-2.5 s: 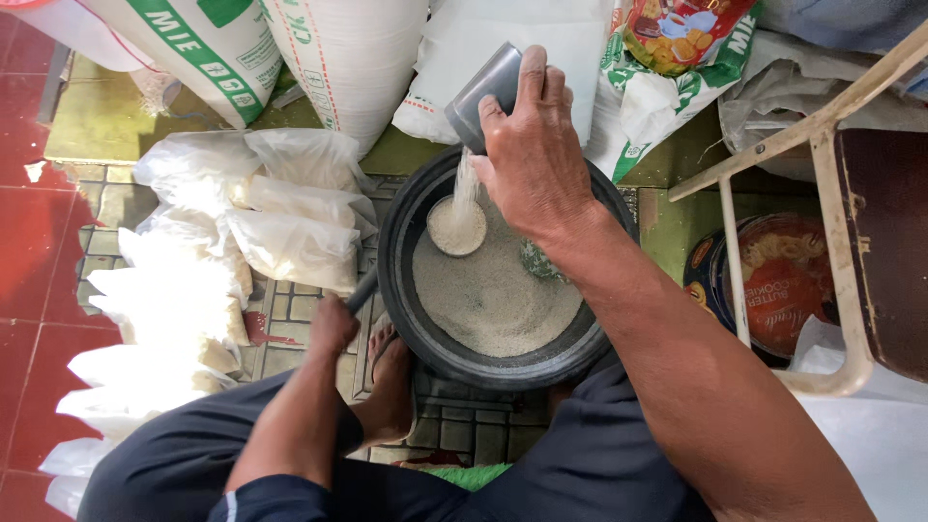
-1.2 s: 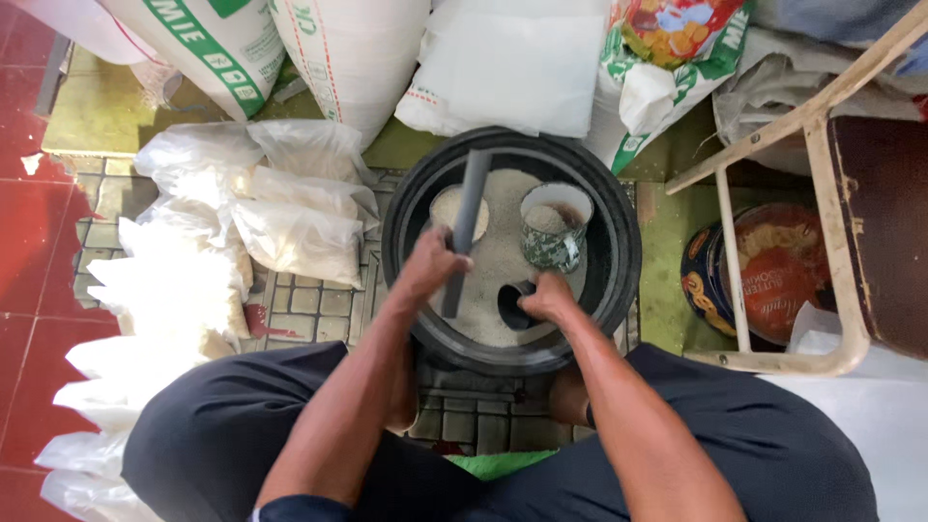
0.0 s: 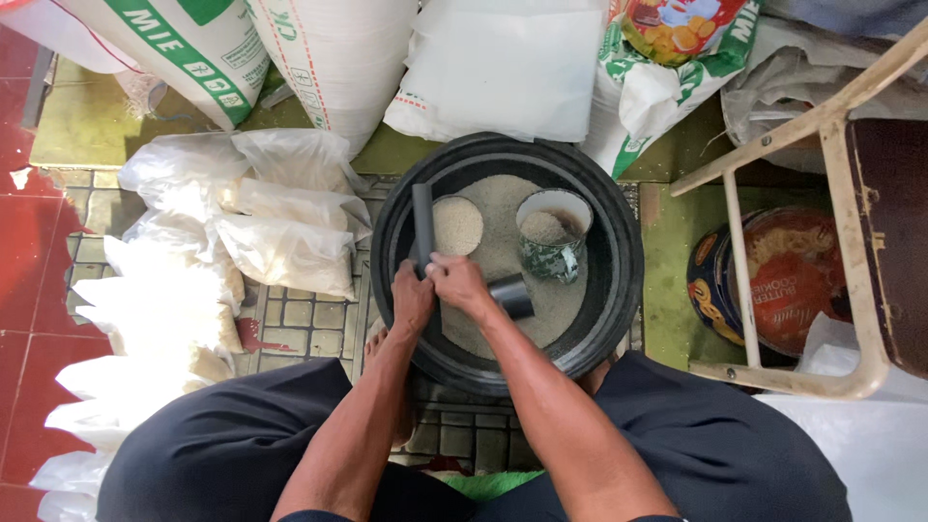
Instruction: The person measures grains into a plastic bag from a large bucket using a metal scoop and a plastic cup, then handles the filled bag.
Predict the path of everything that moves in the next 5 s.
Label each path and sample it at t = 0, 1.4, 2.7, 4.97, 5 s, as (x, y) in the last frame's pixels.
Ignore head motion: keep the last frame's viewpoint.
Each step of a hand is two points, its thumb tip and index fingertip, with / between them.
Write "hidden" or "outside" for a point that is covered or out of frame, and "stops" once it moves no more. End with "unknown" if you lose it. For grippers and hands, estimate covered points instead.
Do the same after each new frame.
clear plastic bag: (505, 70) (505, 70) (519, 34) outside outside
left hand: (435, 268)/(425, 269) (373, 299)/(373, 306) (442, 68)/(438, 76) (385, 87)/(415, 98) (391, 88)/(417, 96)
right hand: (435, 263)/(431, 257) (485, 257)/(491, 242) (470, 252)/(469, 248) outside outside

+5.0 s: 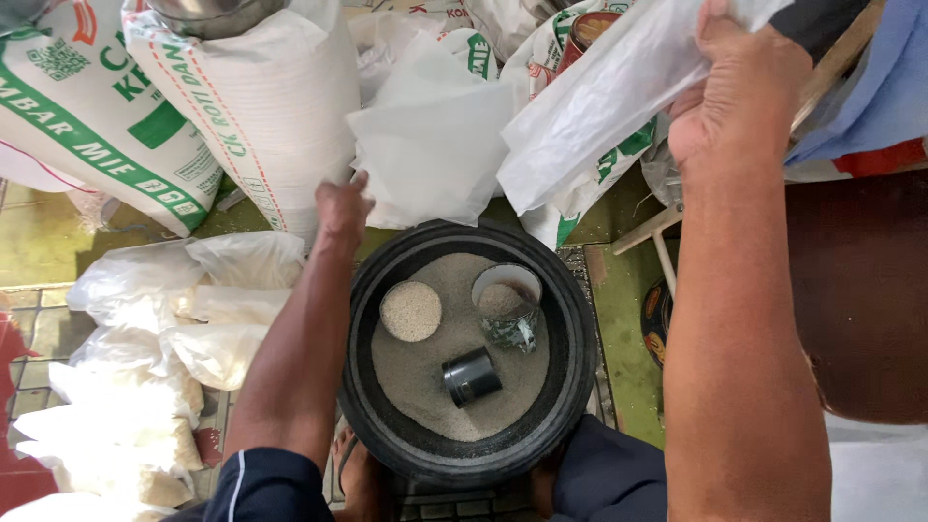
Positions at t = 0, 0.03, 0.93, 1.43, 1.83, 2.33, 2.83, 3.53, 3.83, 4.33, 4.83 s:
clear plastic bag: (609, 94) (609, 94) (459, 257) (409, 379) (388, 373) (458, 234) (488, 235) (448, 297) (414, 328) (392, 255) (355, 269)
left hand: (330, 194)/(362, 197) (336, 195)/(364, 195) (430, 259)/(400, 290) (422, 294)/(390, 310) (296, 263)/(327, 275) (245, 296)/(333, 269) (283, 302)/(336, 270) (388, 308)/(372, 310) (397, 303)/(386, 298) (349, 297)/(276, 275) (278, 275)/(309, 265)
right hand: (691, 7)/(717, 6) (687, 5)/(714, 1) (478, 144)/(485, 170) (444, 243)/(447, 256) (507, 190)/(531, 222) (656, 132)/(642, 151) (668, 121)/(662, 157) (515, 231)/(508, 247) (396, 342)/(423, 321) (468, 240)/(431, 243) (377, 262)/(404, 246)

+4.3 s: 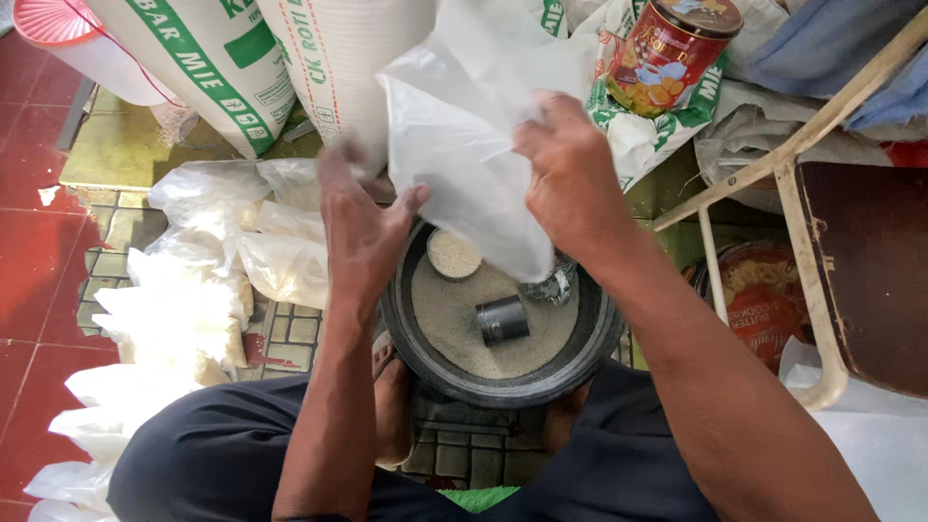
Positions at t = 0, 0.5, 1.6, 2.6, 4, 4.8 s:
metal measuring can: (454, 254) (454, 254) (454, 254) (455, 267) (472, 268) (512, 310)
clear plastic bag: (471, 152) (443, 154) (465, 155) (489, 181) (483, 180) (467, 237)
left hand: (426, 188)/(369, 155) (372, 155)/(397, 153) (402, 215)/(399, 207) (425, 247)/(436, 254) (446, 246)/(442, 256) (472, 311)/(486, 322)
right hand: (544, 143)/(511, 141) (464, 149)/(493, 131) (513, 189)/(514, 186) (489, 260)/(481, 265) (466, 297)/(497, 245) (510, 339)/(523, 277)

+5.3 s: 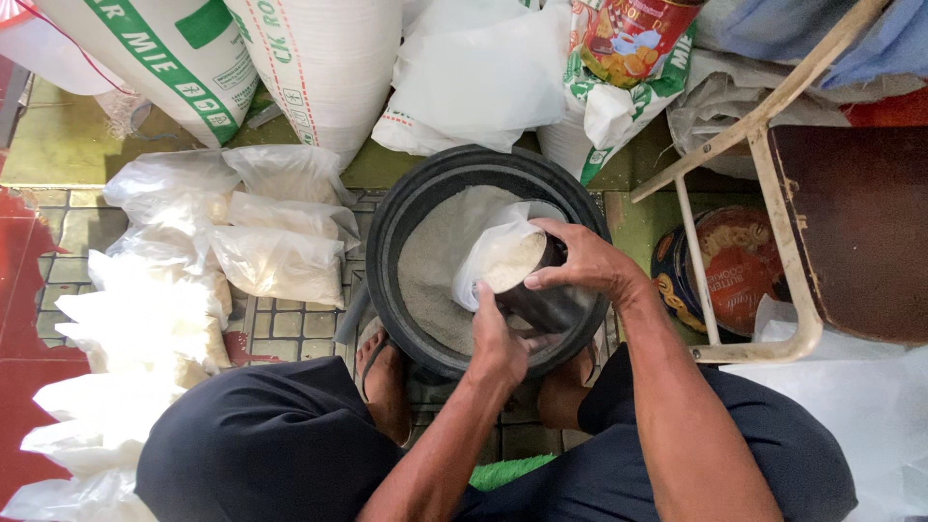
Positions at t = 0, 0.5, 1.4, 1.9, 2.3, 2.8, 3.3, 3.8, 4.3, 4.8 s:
metal measuring can: (528, 271) (500, 259) (517, 253) (511, 257) (518, 246) (507, 250) (483, 227) (487, 220) (492, 214) (498, 205)
clear plastic bag: (490, 249) (469, 235) (472, 230) (469, 228) (471, 218) (465, 213) (439, 214) (442, 213) (448, 219) (452, 219)
left hand: (477, 270)/(500, 288) (464, 262)/(476, 267) (480, 256)/(508, 250) (477, 257)/(500, 258) (476, 260)/(489, 266) (469, 258)/(424, 239) (413, 212)/(412, 212) (435, 228)/(416, 200) (431, 201)/(438, 205) (423, 207)/(421, 206)
right hand: (531, 287)/(528, 226) (494, 268)/(508, 208) (496, 223)/(519, 193) (503, 231)/(545, 229) (512, 227)/(548, 222) (499, 227)/(548, 224) (478, 212)/(516, 210) (482, 204)/(530, 193) (479, 204)/(531, 190) (486, 202)/(543, 181)

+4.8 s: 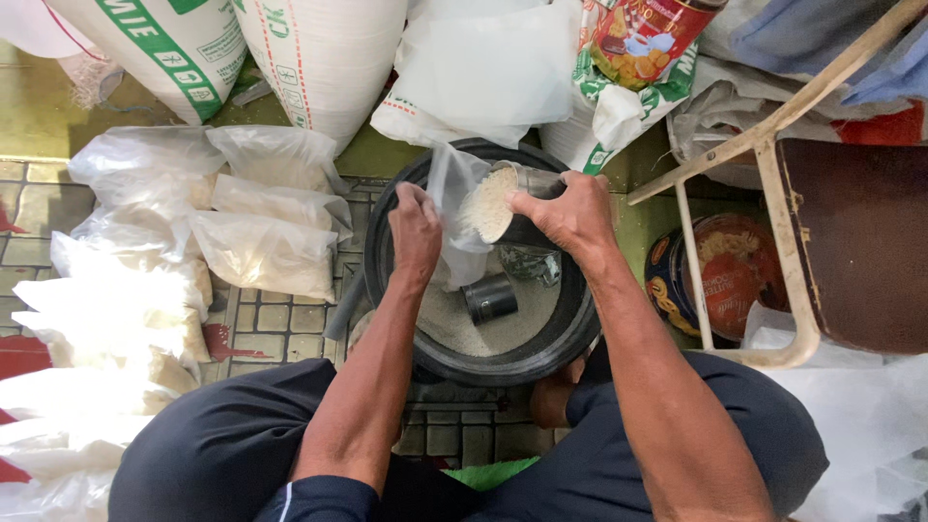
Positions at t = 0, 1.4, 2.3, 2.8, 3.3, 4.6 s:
metal measuring can: (515, 204) (561, 203) (566, 201) (575, 198) (553, 187) (562, 162)
clear plastic bag: (457, 215) (456, 209) (469, 197) (472, 213) (472, 217) (481, 220)
left hand: (427, 201)/(425, 200) (479, 252)/(477, 250) (494, 252)/(493, 247) (453, 210)/(431, 196) (448, 196)/(443, 186) (456, 196)/(457, 196)
right hand: (503, 200)/(557, 181) (575, 191)/(604, 193) (581, 189)/(601, 188) (587, 184)/(609, 190) (550, 179)/(581, 184) (550, 160)/(599, 145)

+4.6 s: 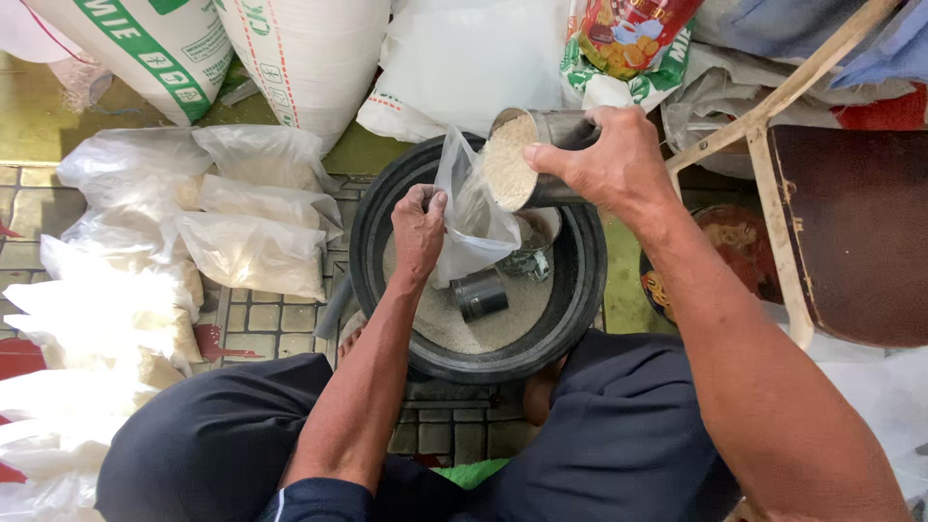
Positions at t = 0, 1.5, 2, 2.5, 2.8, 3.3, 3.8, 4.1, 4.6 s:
metal measuring can: (539, 157) (538, 135) (543, 127) (542, 117) (541, 115) (539, 109) (536, 99) (536, 95) (540, 88)
right hand: (525, 154)/(578, 138) (513, 155)/(566, 124) (514, 149)/(568, 121) (506, 144)/(567, 118) (505, 141)/(571, 114) (501, 141)/(568, 113) (506, 139)/(571, 105) (506, 137)/(571, 99) (505, 138)/(569, 92)

